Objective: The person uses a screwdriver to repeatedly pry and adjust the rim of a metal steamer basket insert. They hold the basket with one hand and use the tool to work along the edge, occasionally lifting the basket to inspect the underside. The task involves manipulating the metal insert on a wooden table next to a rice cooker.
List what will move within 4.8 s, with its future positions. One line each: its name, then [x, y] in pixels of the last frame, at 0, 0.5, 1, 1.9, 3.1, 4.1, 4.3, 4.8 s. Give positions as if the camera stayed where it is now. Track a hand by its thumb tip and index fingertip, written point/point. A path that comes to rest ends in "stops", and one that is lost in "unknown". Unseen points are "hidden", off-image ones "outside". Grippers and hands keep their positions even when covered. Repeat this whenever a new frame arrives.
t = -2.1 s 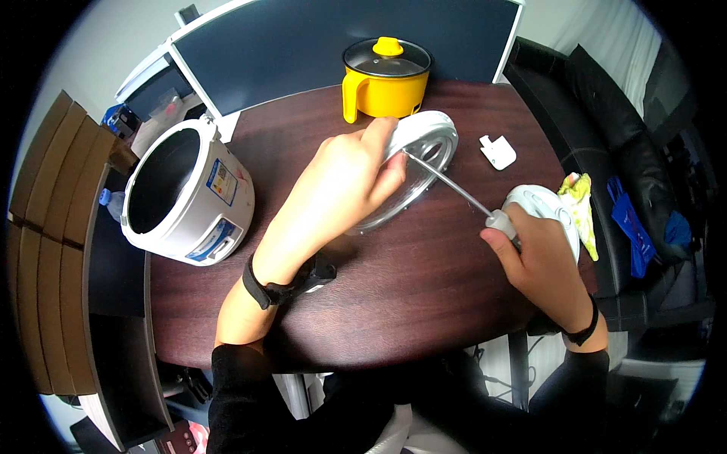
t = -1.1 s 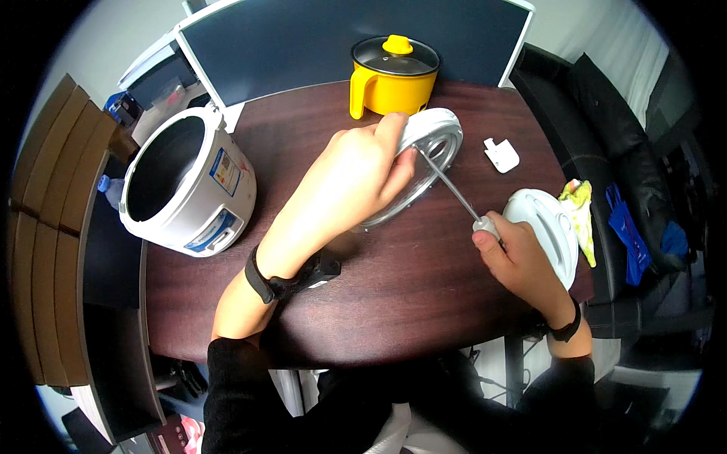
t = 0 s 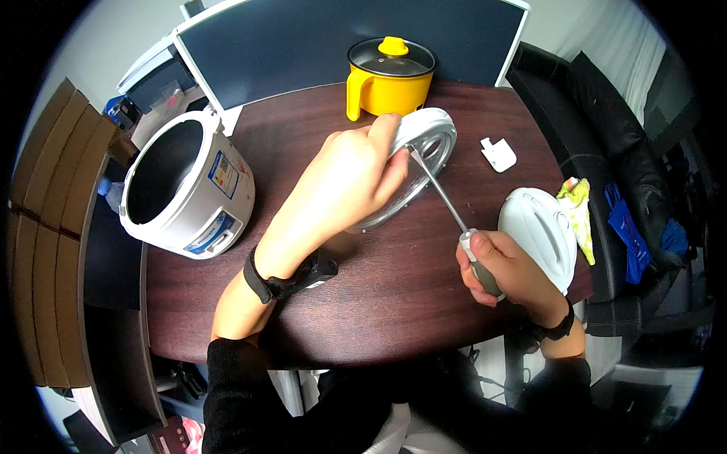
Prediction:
gray-handled screwdriver: [458, 219] [475, 201] [449, 222] [457, 206] [449, 207] [465, 201] [473, 195] [450, 205]
right hand: [467, 233]/[466, 269] [479, 230]/[500, 228] [456, 236]/[453, 269] [457, 231]/[470, 236] [453, 229]/[459, 249] [465, 228]/[484, 232] [474, 222]/[496, 222] [453, 227]/[459, 247]

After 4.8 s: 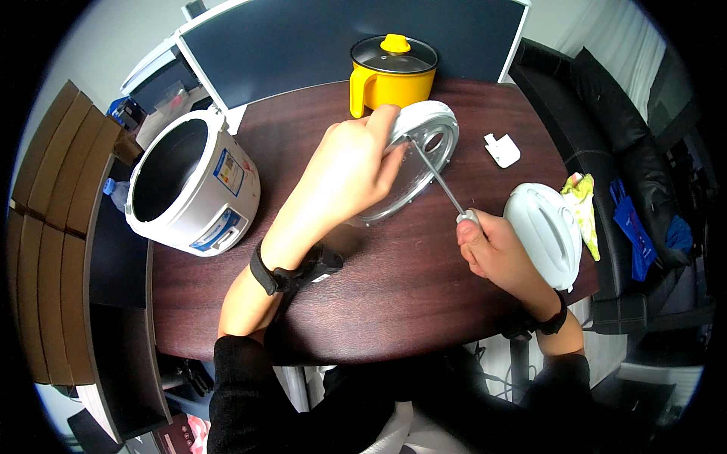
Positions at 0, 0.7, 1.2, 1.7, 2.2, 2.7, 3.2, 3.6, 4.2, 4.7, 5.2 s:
round metal insert with white rim: [404, 170] [404, 164] [418, 175] [415, 166] [418, 162] [413, 165] [401, 179] [422, 167] [423, 171] [373, 163] [372, 163]
gray-handled screwdriver: [453, 200] [510, 123] [503, 133] [503, 132] [506, 133] [498, 133] [472, 143] [497, 132] [495, 140] [458, 166] [475, 163]
left hand: [401, 148]/[397, 113] [406, 142]/[393, 122] [414, 158]/[409, 129] [357, 179]/[376, 126] [358, 177]/[371, 137] [354, 172]/[359, 136] [401, 170]/[387, 140] [409, 151]/[391, 139] [420, 160]/[411, 138] [387, 132]/[377, 115] [389, 134]/[377, 118]
right hand: [456, 222]/[463, 242] [490, 147]/[489, 169] [480, 153]/[481, 147] [483, 150]/[482, 151] [486, 151]/[486, 150] [479, 156]/[477, 145] [461, 171]/[460, 154] [480, 153]/[479, 146] [478, 171]/[495, 152] [472, 192]/[480, 177] [492, 192]/[492, 161]

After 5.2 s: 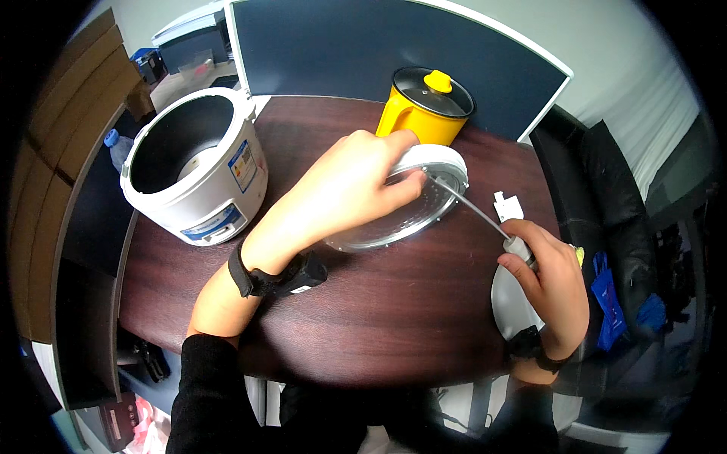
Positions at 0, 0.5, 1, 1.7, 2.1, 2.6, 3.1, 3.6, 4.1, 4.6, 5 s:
gray-handled screwdriver: [494, 226] [493, 229] [495, 231] [494, 228] [480, 240] [469, 257] [488, 246] [486, 246] [490, 243] [465, 256] [476, 239]
right hand: [502, 257]/[510, 228] [497, 257]/[506, 233] [498, 259]/[509, 234] [497, 257]/[509, 234] [481, 267]/[486, 259] [476, 272]/[457, 277] [484, 275]/[494, 259] [482, 275]/[493, 257] [487, 271]/[498, 252] [486, 259]/[452, 273] [472, 265]/[479, 252]

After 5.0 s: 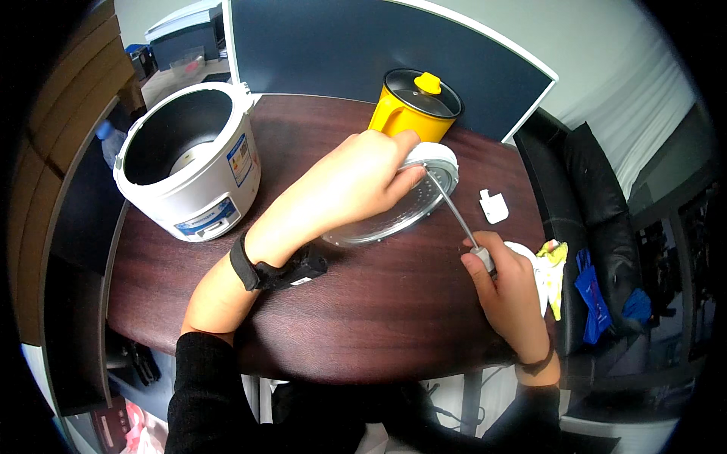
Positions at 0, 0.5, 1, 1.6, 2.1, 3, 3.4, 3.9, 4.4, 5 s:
gray-handled screwdriver: [467, 232] [457, 249] [465, 239] [467, 235] [453, 246] [456, 249] [461, 235] [461, 239] [451, 250] [465, 239]
right hand: [464, 255]/[470, 244] [475, 251]/[445, 267] [460, 260]/[462, 259] [463, 261]/[473, 251] [472, 250]/[441, 267] [472, 251]/[447, 273] [461, 261]/[461, 248] [460, 264]/[454, 257] [473, 255]/[433, 268] [461, 264]/[458, 259]

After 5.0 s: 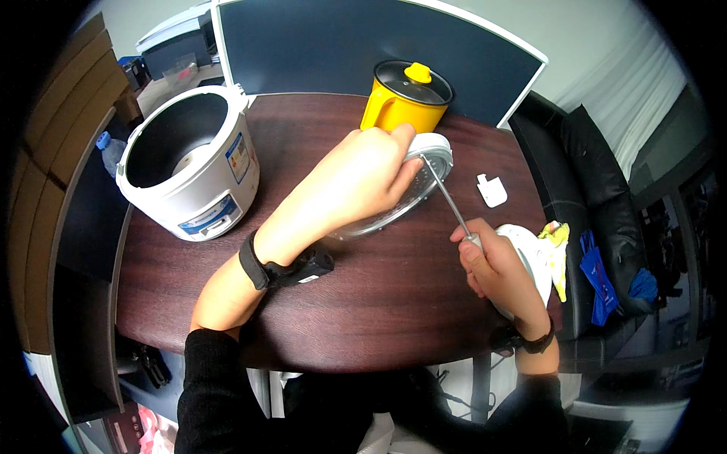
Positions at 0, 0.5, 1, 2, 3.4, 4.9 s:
gray-handled screwdriver: [461, 220] [448, 226] [468, 210] [448, 221] [472, 202] [438, 228]
left hand: [418, 165]/[400, 151] [417, 164]/[398, 148] [415, 163]/[399, 147] [413, 168]/[399, 154] [402, 165]/[393, 142] [406, 163]/[394, 143]
right hand: [459, 244]/[457, 241] [449, 245]/[436, 244] [471, 234]/[474, 219] [456, 242]/[441, 240] [484, 231]/[488, 205] [447, 241]/[420, 248]

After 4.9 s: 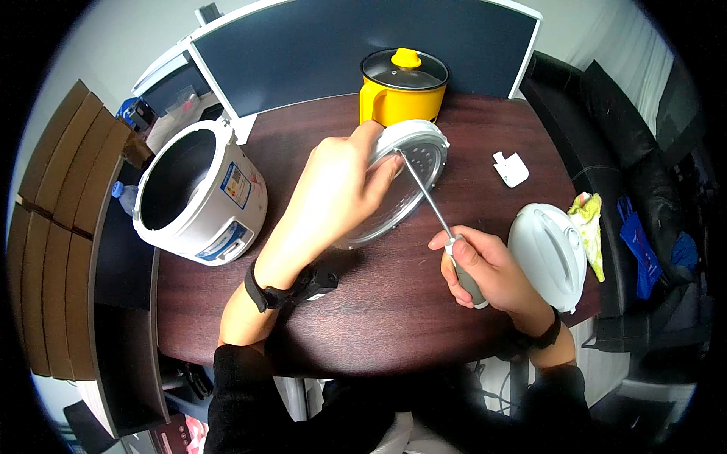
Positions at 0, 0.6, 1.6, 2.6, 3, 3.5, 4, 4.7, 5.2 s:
round metal insert with white rim: [391, 187] [395, 186] [424, 178] [420, 195] [410, 185] [383, 177] [379, 174] [384, 176] [378, 179]
gray-handled screwdriver: [444, 225] [461, 216] [507, 182] [497, 182] [494, 179] [476, 197] [470, 179] [473, 179] [457, 198]
left hand: [397, 161]/[380, 142] [401, 159]/[381, 149] [383, 133]/[383, 122] [415, 176]/[407, 158] [410, 165]/[398, 147] [388, 143]/[376, 126] [384, 138]/[372, 123] stops
right hand: [454, 239]/[429, 247] [471, 226]/[445, 234] [493, 186]/[482, 190] [478, 207]/[477, 184] [483, 212]/[487, 177] [493, 225]/[499, 204] [488, 202]/[496, 184] [487, 208]/[496, 191] [469, 215]/[464, 234]

